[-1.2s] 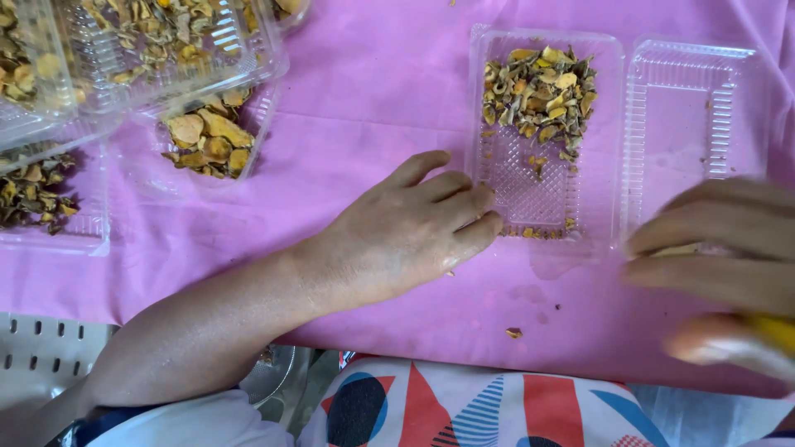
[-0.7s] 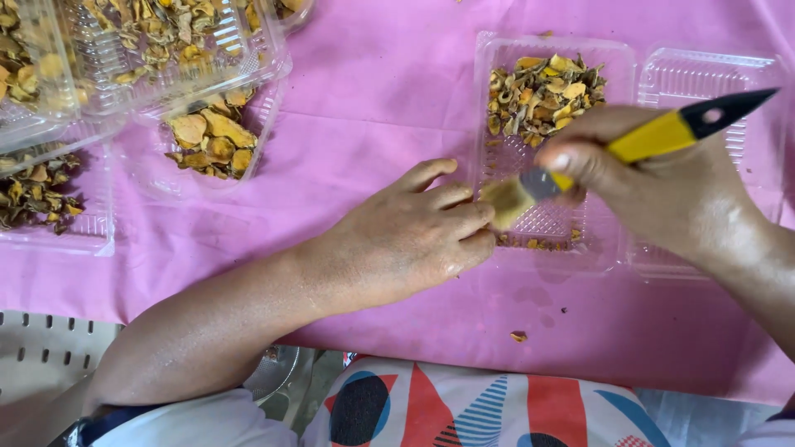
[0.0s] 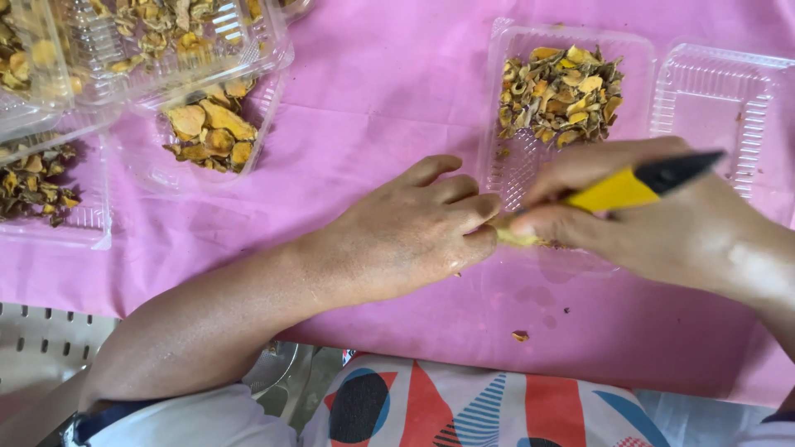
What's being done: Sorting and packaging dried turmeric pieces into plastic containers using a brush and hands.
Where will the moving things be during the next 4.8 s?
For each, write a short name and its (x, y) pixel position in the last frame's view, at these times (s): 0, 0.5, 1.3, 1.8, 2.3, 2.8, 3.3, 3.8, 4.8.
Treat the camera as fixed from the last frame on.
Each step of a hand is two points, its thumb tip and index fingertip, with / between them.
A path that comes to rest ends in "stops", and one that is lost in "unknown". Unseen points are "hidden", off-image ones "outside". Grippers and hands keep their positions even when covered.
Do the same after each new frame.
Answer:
yellow and black paintbrush: (611, 192) (666, 125) (685, 205) (679, 205) (667, 218) (670, 187) (671, 181) (685, 181) (717, 193)
left hand: (463, 227)/(478, 232) (472, 229)/(472, 239) (471, 229)/(485, 233) (477, 238)/(487, 240) (488, 237)/(494, 241) (484, 239)/(489, 248) (486, 247)/(492, 251) (486, 254)/(488, 256) (479, 254)/(488, 262)
right hand: (524, 219)/(522, 218) (561, 157)/(566, 138) (611, 231)/(588, 204) (624, 227)/(601, 198) (583, 235)/(569, 205) (577, 182)/(586, 148) (572, 213)/(576, 164) (601, 190)/(595, 148) (638, 211)/(619, 182)

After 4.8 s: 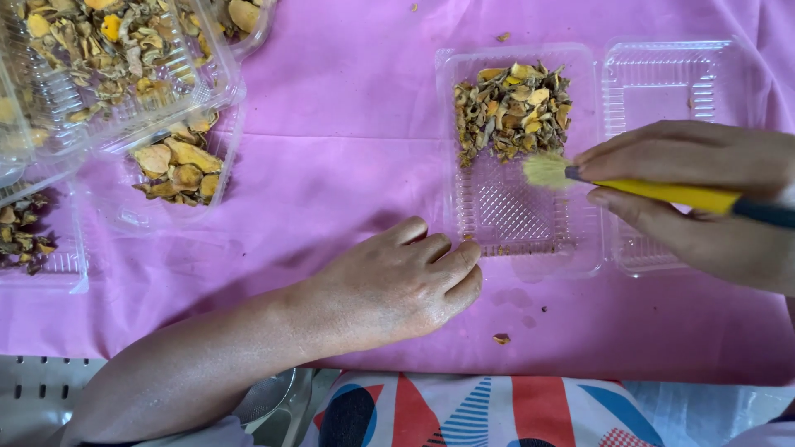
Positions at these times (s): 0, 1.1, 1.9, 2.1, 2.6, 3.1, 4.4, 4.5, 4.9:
yellow and black paintbrush: (665, 192) (579, 200) (690, 199) (639, 191) (545, 104) (781, 81) (737, 180) (661, 169) (647, 209)
open clear clamshell container with turmeric pieces: (584, 161) (584, 167) (597, 174) (578, 187) (521, 179) (522, 174) (517, 160) (518, 160) (511, 162)
left hand: (449, 266)/(458, 274) (451, 275)/(464, 279) (484, 306)/(474, 307) (497, 330)/(495, 329) (487, 305)/(505, 298) (467, 273)/(510, 265) (476, 265)/(512, 255) stops
right hand: (594, 214)/(573, 187) (523, 219)/(517, 195) (600, 235)/(639, 174) (576, 228)/(590, 167) (574, 151)/(509, 155) (724, 95)/(714, 66) (678, 172)/(681, 163) (642, 191)/(628, 160) (634, 233)/(597, 207)

